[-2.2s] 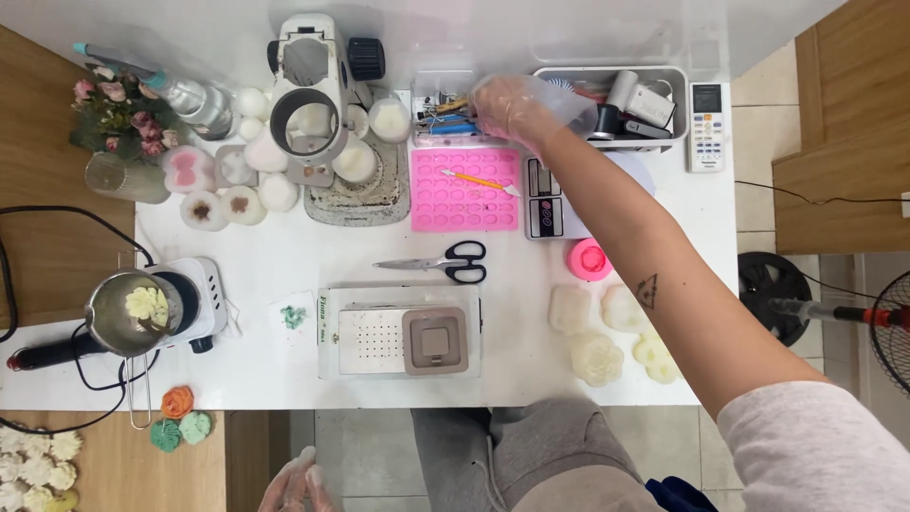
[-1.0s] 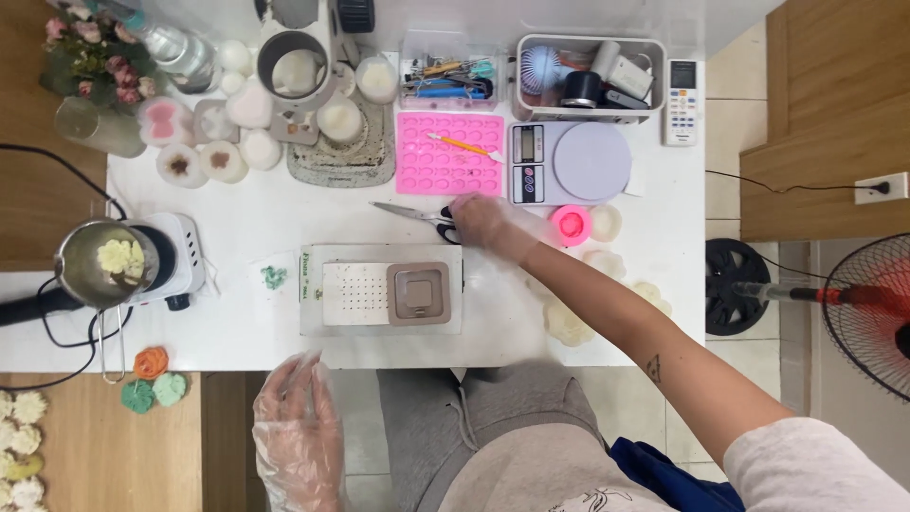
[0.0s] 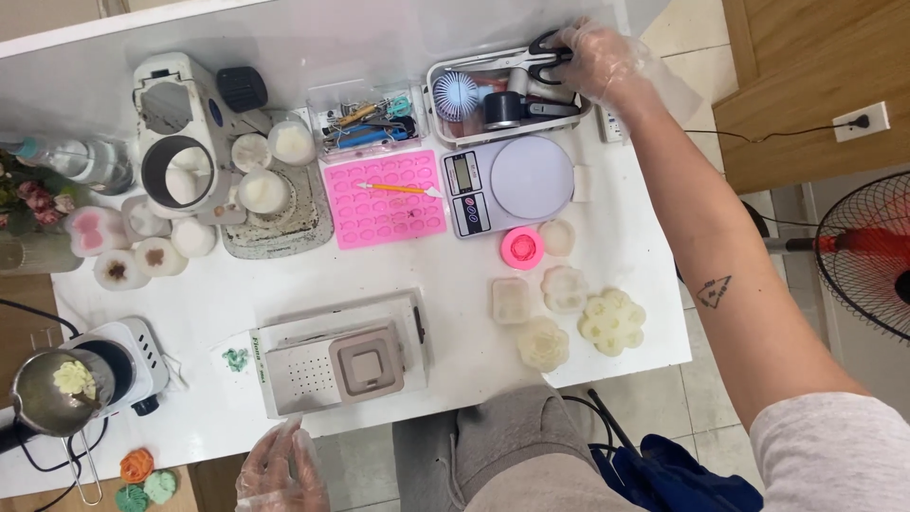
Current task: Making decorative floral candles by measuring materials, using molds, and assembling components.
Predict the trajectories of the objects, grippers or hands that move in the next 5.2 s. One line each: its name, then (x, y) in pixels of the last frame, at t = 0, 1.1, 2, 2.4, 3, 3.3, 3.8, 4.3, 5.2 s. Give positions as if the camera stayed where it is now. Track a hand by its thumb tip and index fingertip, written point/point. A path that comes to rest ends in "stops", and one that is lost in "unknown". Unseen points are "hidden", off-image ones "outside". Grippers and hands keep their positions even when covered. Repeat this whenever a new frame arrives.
left hand: (300, 436)/(293, 426) (292, 471)/(287, 456) outside/(267, 500) (291, 504)/(282, 490) (298, 473)/(287, 458) (301, 469)/(293, 450) (307, 471)/(298, 455) (310, 465)/(299, 452) (255, 454)/(250, 443)
right hand: (563, 70)/(550, 42) (434, 255)/(426, 251) (537, 186)/(540, 173) (434, 265)/(396, 245) (440, 259)/(434, 251) (453, 247)/(442, 253) (422, 249)/(415, 243) (415, 266)/(410, 258) (354, 186)/(355, 199)

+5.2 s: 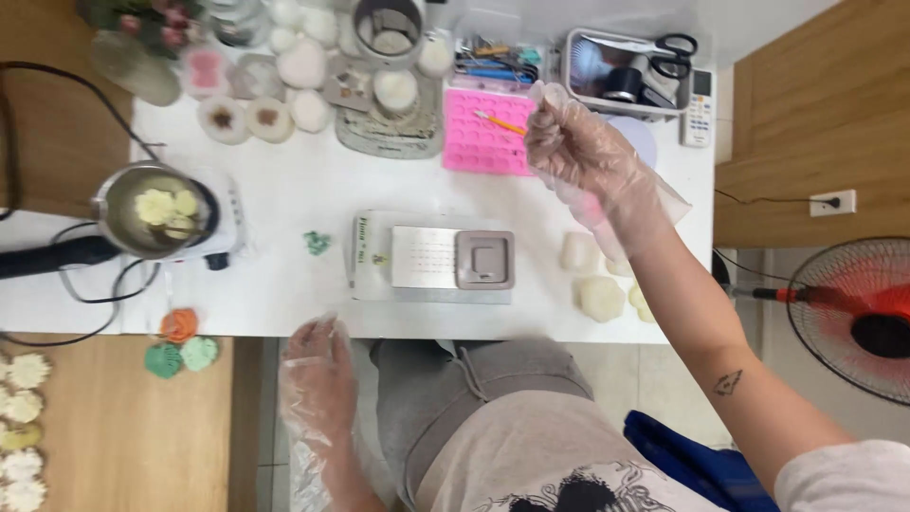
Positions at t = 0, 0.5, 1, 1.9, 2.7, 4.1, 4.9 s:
yellow sculpting tool with white tips: (505, 124) (505, 124) (505, 124) (494, 131) (442, 185) (544, 201) (545, 243)
left hand: (339, 330)/(330, 322) (298, 359)/(292, 343) (301, 361)/(301, 344) (595, 332)/(587, 325) (575, 304)/(534, 278) (542, 271)/(500, 257) (538, 262)/(493, 247)
right hand: (556, 94)/(549, 107) (160, 212)/(170, 205) (206, 219)/(212, 205) (523, 135)/(523, 126) (445, 198)/(444, 192) (531, 204)/(542, 201) (533, 243)/(534, 241)

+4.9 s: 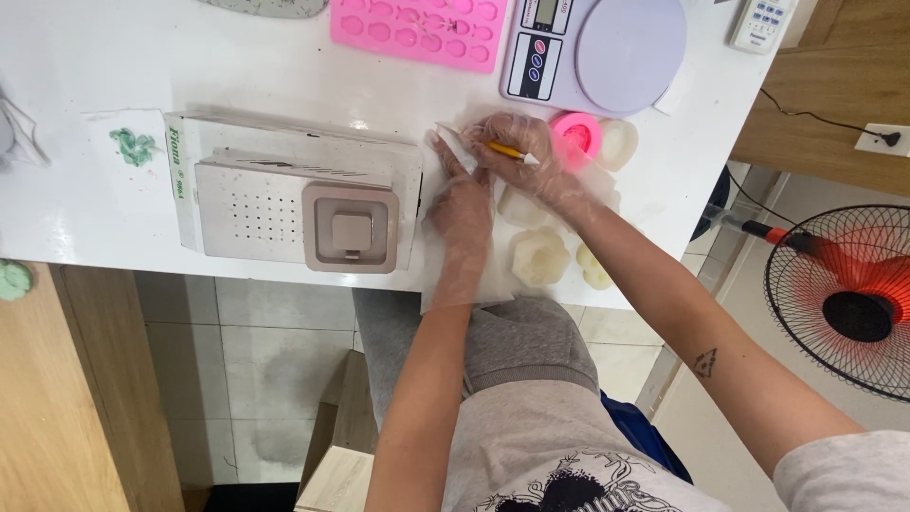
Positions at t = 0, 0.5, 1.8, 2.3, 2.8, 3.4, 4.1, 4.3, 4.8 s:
yellow sculpting tool with white tips: (498, 148) (503, 141) hidden outside outside outside (131, 364) (706, 232) (588, 92)
left hand: (493, 170)/(428, 139) (489, 166)/(428, 137) outside outside outside outside outside outside (382, 306)/(375, 265)
right hand: (471, 149)/(476, 145) (470, 143)/(480, 145) outside outside outside outside (230, 204)/(246, 212) (666, 159)/(673, 164) (532, 93)/(537, 92)

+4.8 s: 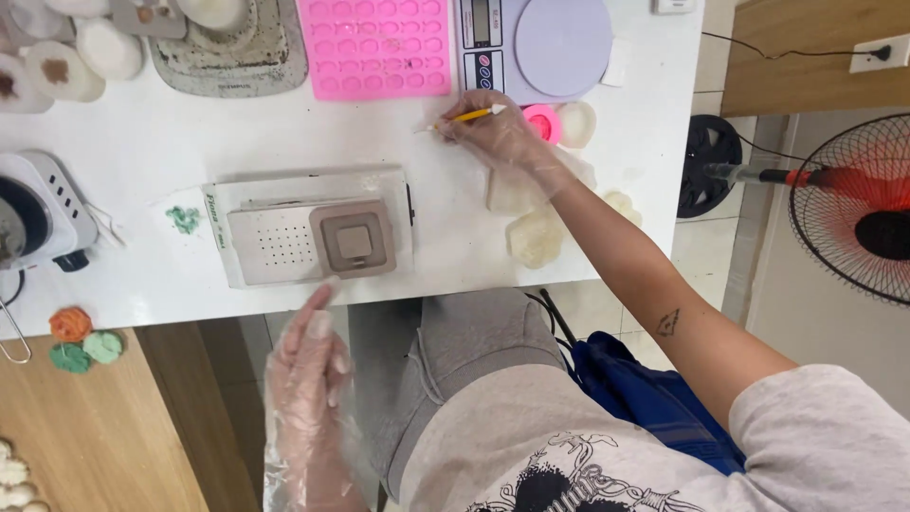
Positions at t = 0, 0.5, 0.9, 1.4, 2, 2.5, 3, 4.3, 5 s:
yellow sculpting tool with white tips: (469, 115) (457, 147) (307, 105) (235, 125) (249, 125) (267, 123) (296, 120) (404, 125) (449, 140)
left hand: (329, 322)/(331, 294) (366, 318)/(365, 303) (394, 318)/(395, 307) (378, 339)/(384, 329) (376, 345)/(382, 334) (384, 348)/(387, 336) (394, 353)/(395, 341) (408, 348)/(402, 335) (399, 355)/(399, 340)
right hand: (443, 127)/(449, 124) (440, 160)/(444, 161) (289, 131)/(290, 128) (235, 148)/(231, 143) (267, 151)/(256, 150) (283, 152)/(290, 145) (305, 145)/(302, 148) (410, 150)/(397, 151) (453, 159)/(441, 159)

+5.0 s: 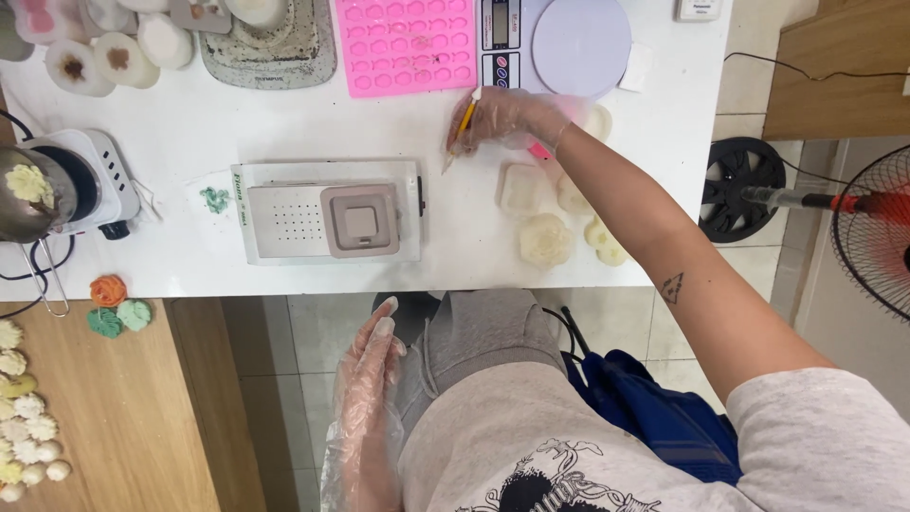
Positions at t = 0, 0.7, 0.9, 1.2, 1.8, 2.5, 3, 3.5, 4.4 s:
yellow sculpting tool with white tips: (462, 125) (510, 171) (509, 157) (493, 162) (482, 186) (482, 217) (482, 203) (477, 223) (478, 247)
left hand: (390, 322)/(394, 311) (346, 334)/(359, 312) (333, 335)/(347, 316) (324, 339)/(337, 322) (322, 342)/(339, 323) (340, 344)/(351, 332) (345, 348)/(356, 334) (350, 347)/(360, 335) (385, 314)/(400, 317)
right hand: (464, 143)/(453, 144) (498, 160)/(491, 160) (498, 147)/(491, 156) (481, 151)/(482, 151) (469, 180)/(470, 171) (469, 214)/(470, 208) (468, 197)/(469, 191) (459, 225)/(460, 221) (462, 244)/(462, 240)

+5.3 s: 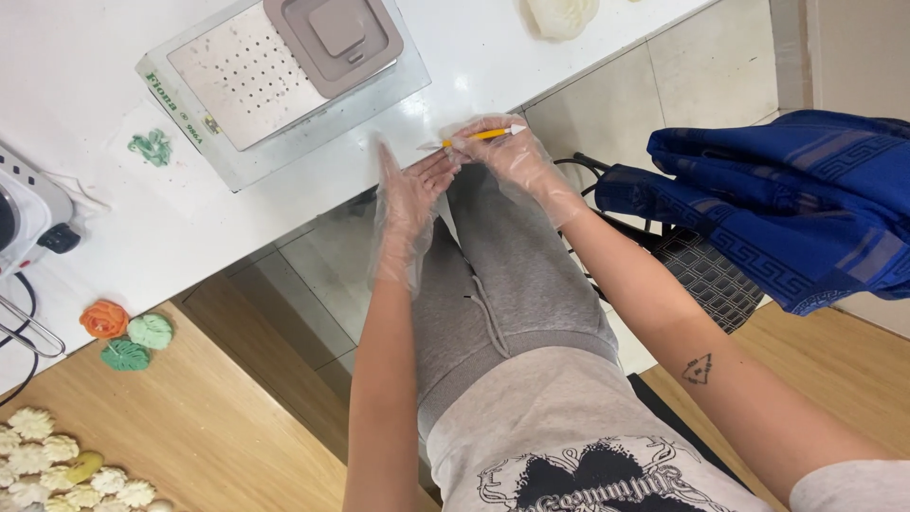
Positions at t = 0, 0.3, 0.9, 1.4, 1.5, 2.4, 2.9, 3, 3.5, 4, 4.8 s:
yellow sculpting tool with white tips: (475, 137) (472, 139) (468, 143) (433, 157) (385, 169) outside outside outside outside outside outside
small steel melting pot with wax: outside outside outside outside outside outside outside outside outside outside (1, 218)
left hand: (377, 146)/(445, 155) (369, 143)/(442, 157) (378, 153)/(443, 168) (328, 185)/(398, 186) (276, 210)/(355, 196) outside outside outside outside outside (53, 303)/(102, 298)
right hand: (457, 141)/(458, 139) (454, 147)/(455, 145) (449, 157)/(450, 154) (411, 173)/(415, 168) (360, 188)/(363, 181) outside outside outside outside outside outside

